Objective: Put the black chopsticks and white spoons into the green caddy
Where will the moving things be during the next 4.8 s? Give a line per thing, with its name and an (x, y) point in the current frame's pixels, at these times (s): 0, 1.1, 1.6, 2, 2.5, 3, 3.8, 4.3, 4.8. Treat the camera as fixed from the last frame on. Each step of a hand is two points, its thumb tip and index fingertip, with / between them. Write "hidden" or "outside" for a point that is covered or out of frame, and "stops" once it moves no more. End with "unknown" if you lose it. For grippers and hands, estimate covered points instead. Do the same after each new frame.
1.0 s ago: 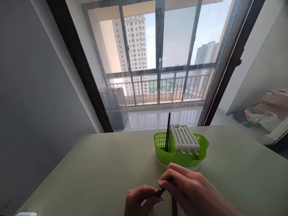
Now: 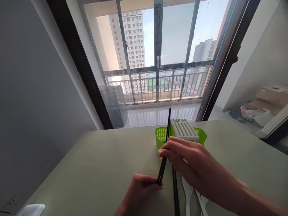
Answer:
pair of black chopsticks: (163, 164) (166, 128) stops
pair of black chopsticks: (176, 191) (176, 191) (176, 191) (177, 198) (164, 195) (164, 195) (163, 195) (163, 198) (161, 186)
right hand: (164, 150)/(165, 162) (164, 111)/(166, 114) (171, 159)/(178, 167) (167, 182)/(180, 193) (163, 185)/(164, 188) (163, 184)/(163, 183) (162, 180)/(162, 181) (162, 186)/(159, 182) unknown

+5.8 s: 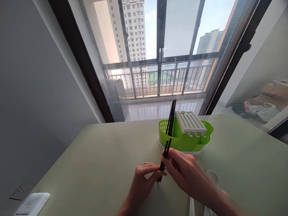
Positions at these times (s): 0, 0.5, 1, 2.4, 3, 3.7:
pair of black chopsticks: (164, 160) (165, 162) (167, 166) (174, 115) (171, 122) (172, 119)
left hand: (163, 170)/(167, 173) (166, 174)/(168, 173) (168, 178)/(168, 178) (166, 181)/(168, 182) stops
right hand: (164, 159)/(166, 166) (165, 161)/(163, 165) (168, 159)/(167, 160) (182, 92)/(183, 100) (167, 104)/(168, 109) (194, 157)/(186, 151)

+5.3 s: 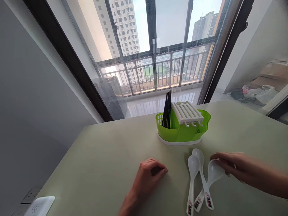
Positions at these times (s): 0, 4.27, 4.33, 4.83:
white plastic spoon: (192, 179) (188, 173) stops
white plastic spoon: (202, 173) (201, 189) stops
left hand: (167, 170)/(167, 172) (199, 213)/(207, 205) stops

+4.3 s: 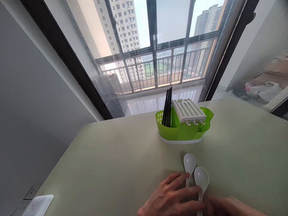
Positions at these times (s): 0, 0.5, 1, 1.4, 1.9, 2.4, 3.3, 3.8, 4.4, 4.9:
white plastic spoon: (201, 191) (201, 191) (198, 190) (198, 190) (198, 190) (193, 184) (189, 176) (187, 172) (186, 170) (195, 132)
white plastic spoon: hidden hidden (200, 118) (188, 116) (175, 120) (171, 127) (172, 125) stops
left hand: (200, 215)/(205, 206) (201, 215)/(206, 206) (197, 212)/(201, 204) (193, 206)/(200, 202) (196, 208)/(200, 199) (199, 215)/(198, 202) (193, 201)/(197, 197) (190, 200)/(195, 194) (188, 199)/(194, 192) (168, 174)/(162, 154)

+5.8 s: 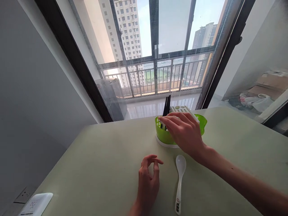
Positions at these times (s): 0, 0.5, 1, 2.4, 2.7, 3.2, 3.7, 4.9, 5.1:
white plastic spoon: (180, 178) (180, 178) (180, 178) (177, 177) (172, 171) (172, 170) (148, 130) (155, 119) (155, 120)
left hand: (156, 162)/(157, 158) (156, 162)/(158, 162) (157, 162)/(160, 163) (160, 158)/(161, 172) (163, 160)/(164, 166) (160, 159)/(163, 163) (128, 130)/(134, 129) (157, 118)/(155, 115) (158, 119)/(156, 115)
right hand: (169, 123)/(159, 120) (165, 128)/(159, 124) (188, 154)/(189, 154) (164, 172)/(175, 176) (165, 173)/(173, 176) (167, 176)/(172, 177) (172, 156)/(178, 167) (167, 154)/(170, 162) (167, 153)/(170, 162)

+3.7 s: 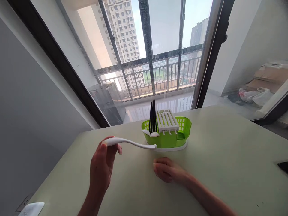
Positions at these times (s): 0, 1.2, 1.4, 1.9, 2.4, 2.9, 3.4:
white plastic spoon: (127, 141) (141, 126) (141, 127) (140, 127) (151, 122) (173, 109) (175, 108)
white plastic spoon: (146, 133) (146, 133) (146, 133) (146, 133) (157, 126) (178, 114) (181, 113)
white plastic spoon: (154, 134) (154, 134) (154, 134) (154, 134) (166, 128) (186, 117) (188, 115)
green utensil caddy: (166, 133) (166, 133) (166, 133) (166, 133) (175, 126) (193, 116) (195, 115)
left hand: (105, 143)/(115, 140) (141, 126)/(141, 123) (141, 127)/(142, 122) (152, 146)/(146, 130) (169, 142)/(158, 130) (187, 131)/(173, 118) (179, 133)/(167, 122)
right hand: (154, 164)/(161, 175) (150, 162)/(155, 170) (150, 161)/(155, 169) (150, 162)/(156, 170) (155, 157)/(161, 165) (168, 149)/(171, 158) (171, 149)/(174, 156)

